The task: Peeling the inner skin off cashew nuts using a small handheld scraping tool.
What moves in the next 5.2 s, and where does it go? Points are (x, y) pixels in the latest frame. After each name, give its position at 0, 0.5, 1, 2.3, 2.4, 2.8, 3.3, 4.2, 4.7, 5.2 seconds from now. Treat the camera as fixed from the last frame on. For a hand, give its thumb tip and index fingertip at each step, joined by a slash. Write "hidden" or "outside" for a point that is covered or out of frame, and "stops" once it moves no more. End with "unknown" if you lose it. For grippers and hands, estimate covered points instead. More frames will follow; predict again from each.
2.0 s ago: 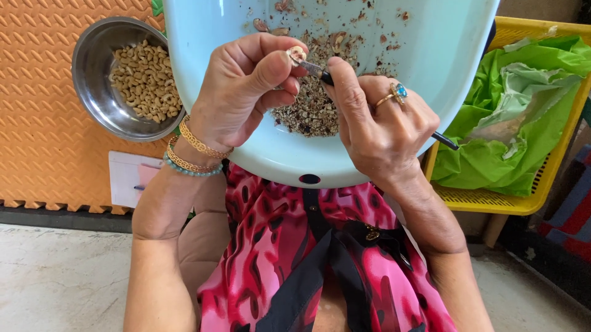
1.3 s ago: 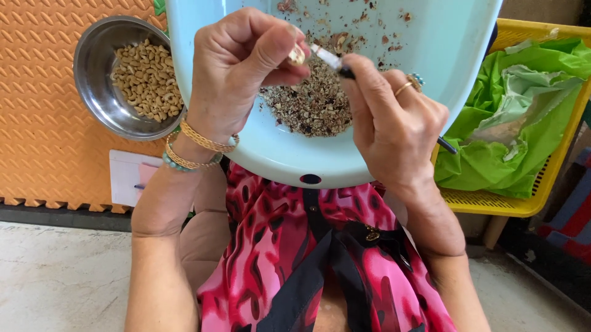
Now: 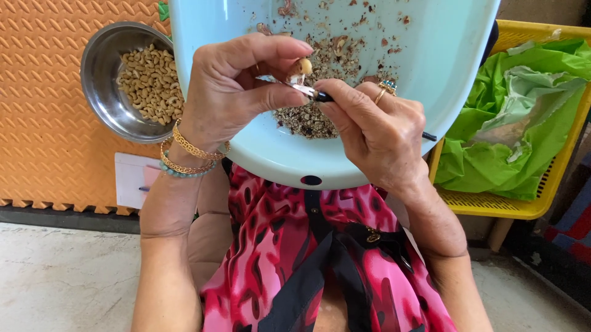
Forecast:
cashew nut: (300, 71) (298, 84) (290, 82) (296, 76) (299, 78) (311, 81) (297, 64) (297, 68) (298, 81) (289, 75)
small black-handled scraping knife: (322, 96) (319, 99) (333, 91) (345, 72) (353, 68) (346, 73) (319, 83) (320, 83) (330, 70) (324, 80)
left hand: (306, 104)/(303, 51) (300, 113)/(297, 73) (300, 112)/(294, 66) (305, 104)/(296, 61) (306, 104)/(296, 64) (307, 106)/(306, 69) (300, 95)/(290, 57) (289, 90)/(297, 50) (297, 106)/(296, 68) (284, 97)/(290, 56)
right hand: (324, 103)/(323, 83) (320, 101)/(320, 80) (335, 95)/(327, 81) (345, 78)/(348, 57) (340, 73)/(343, 54) (323, 77)/(323, 65) (319, 89)/(313, 70) (320, 90)/(317, 73) (326, 76)/(336, 50) (330, 85)/(321, 75)

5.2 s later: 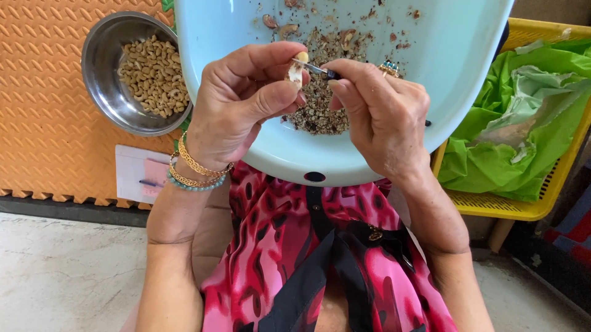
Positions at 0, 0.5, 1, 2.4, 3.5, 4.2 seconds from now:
cashew nut: (296, 69) (295, 69) (299, 65) (284, 66) (278, 72) (274, 65)
small black-handled scraping knife: (332, 75) (327, 75) (322, 74) (319, 80) (320, 70) (321, 86)
left hand: (292, 91)/(298, 49) (290, 91)/(296, 50) (294, 81)/(305, 43) (288, 89)/(284, 45) (286, 83)/(263, 69) (280, 80)/(265, 50)
right hand: (339, 80)/(329, 69) (330, 82)/(328, 69) (331, 75)/(322, 84) (318, 85)/(313, 64) (324, 77)/(324, 56) (323, 90)/(323, 71)

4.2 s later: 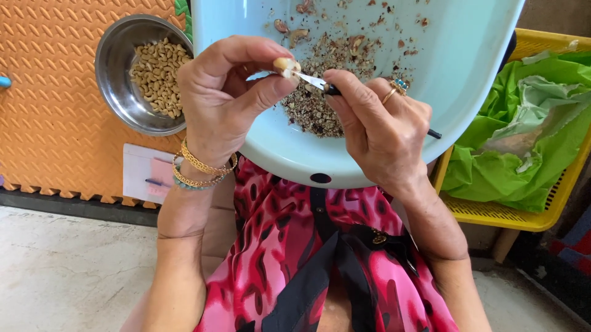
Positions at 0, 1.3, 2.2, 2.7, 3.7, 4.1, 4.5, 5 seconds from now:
cashew nut: (287, 67) (286, 69) (291, 71) (293, 75) (297, 83) (298, 94) (293, 75) (291, 76)
small black-handled scraping knife: (331, 89) (333, 91) (323, 93) (330, 91) (326, 95) (330, 85) (330, 92) (326, 101)
left hand: (292, 82)/(278, 53) (285, 83)/(281, 54) (295, 93)/(291, 54) (292, 97)/(295, 58) (294, 104)/(296, 72) (297, 115)/(302, 86) (296, 99)/(292, 62) (290, 100)/(287, 62)
right hand: (333, 93)/(333, 75) (331, 96)/(331, 76) (326, 95)/(324, 79) (330, 94)/(329, 75) (325, 99)/(329, 77) (337, 80)/(339, 62) (331, 96)/(329, 79) (326, 106)/(319, 90)

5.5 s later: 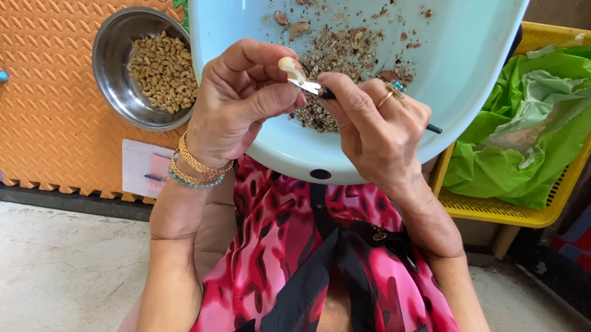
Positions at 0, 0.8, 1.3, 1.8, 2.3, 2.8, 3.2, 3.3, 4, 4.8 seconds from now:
small black-handled scraping knife: (327, 92) (328, 93) (327, 89) (336, 83) (327, 86) (332, 86) (329, 87) (330, 86) (329, 86) (338, 80)
left hand: (292, 94)/(289, 60) (291, 84)/(293, 48) (290, 82)/(306, 44) (301, 91)/(313, 54) (295, 91)/(308, 66) (292, 89)/(303, 59) (293, 83)/(293, 49) (297, 86)/(299, 46) (298, 84)/(305, 46) (298, 86)/(302, 55)
right hand: (325, 97)/(327, 75) (329, 96)/(326, 78) (330, 92)/(328, 76) (337, 92)/(338, 68) (330, 88)/(329, 73) (332, 91)/(333, 73) (331, 89)/(329, 75) (332, 88)/(331, 74) (333, 91)/(332, 70) (338, 88)/(341, 67)

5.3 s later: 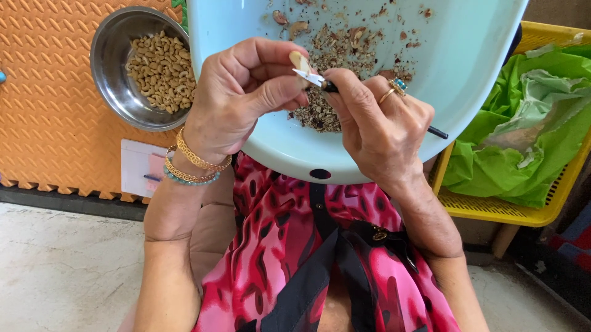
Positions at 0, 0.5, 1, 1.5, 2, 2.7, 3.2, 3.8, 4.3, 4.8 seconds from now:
small black-handled scraping knife: (330, 86) (330, 88) (331, 83) (335, 88) (330, 85) (326, 79) (330, 82) (326, 83) (340, 75) (330, 88)
left hand: (299, 85)/(301, 55) (306, 88)/(309, 49) (302, 88)/(300, 58) (295, 82)/(305, 51) (298, 82)/(300, 46) (294, 89)/(294, 52) (298, 92)/(298, 51) (299, 85)/(297, 49) (305, 93)/(303, 53) (290, 94)/(299, 55)
right hand: (331, 88)/(333, 72) (332, 93)/(334, 75) (334, 85)/(335, 69) (334, 94)/(335, 75) (332, 91)/(334, 72) (322, 84)/(331, 64) (330, 86)/(332, 69) (328, 87)/(330, 70) (338, 81)/(341, 62) (335, 92)/(332, 74)

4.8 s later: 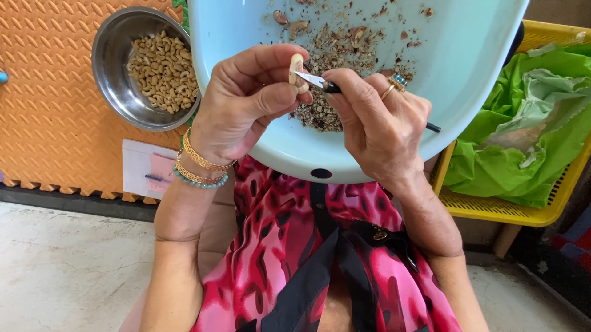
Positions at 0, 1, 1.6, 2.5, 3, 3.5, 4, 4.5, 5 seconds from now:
cashew nut: (296, 72) (301, 87) (296, 70) (297, 69) (291, 70) (288, 61) (293, 64) (295, 61) (293, 69)
small black-handled scraping knife: (331, 87) (329, 81) (327, 93) (327, 92) (321, 91) (317, 85) (324, 85) (322, 84) (318, 78)
left hand: (290, 93)/(299, 54) (304, 110)/(297, 71) (293, 93)/(298, 53) (293, 90)/(296, 53) (292, 94)/(289, 51) (289, 85)/(283, 47) (289, 86)/(288, 48) (295, 86)/(289, 51) (293, 91)/(282, 58)
right hand: (335, 91)/(332, 73) (336, 86)/(337, 70) (329, 100)/(327, 79) (328, 99)/(328, 78) (324, 97)/(323, 78) (318, 93)/(321, 70) (323, 92)/(327, 72) (323, 90)/(324, 71) (324, 83)/(325, 69)

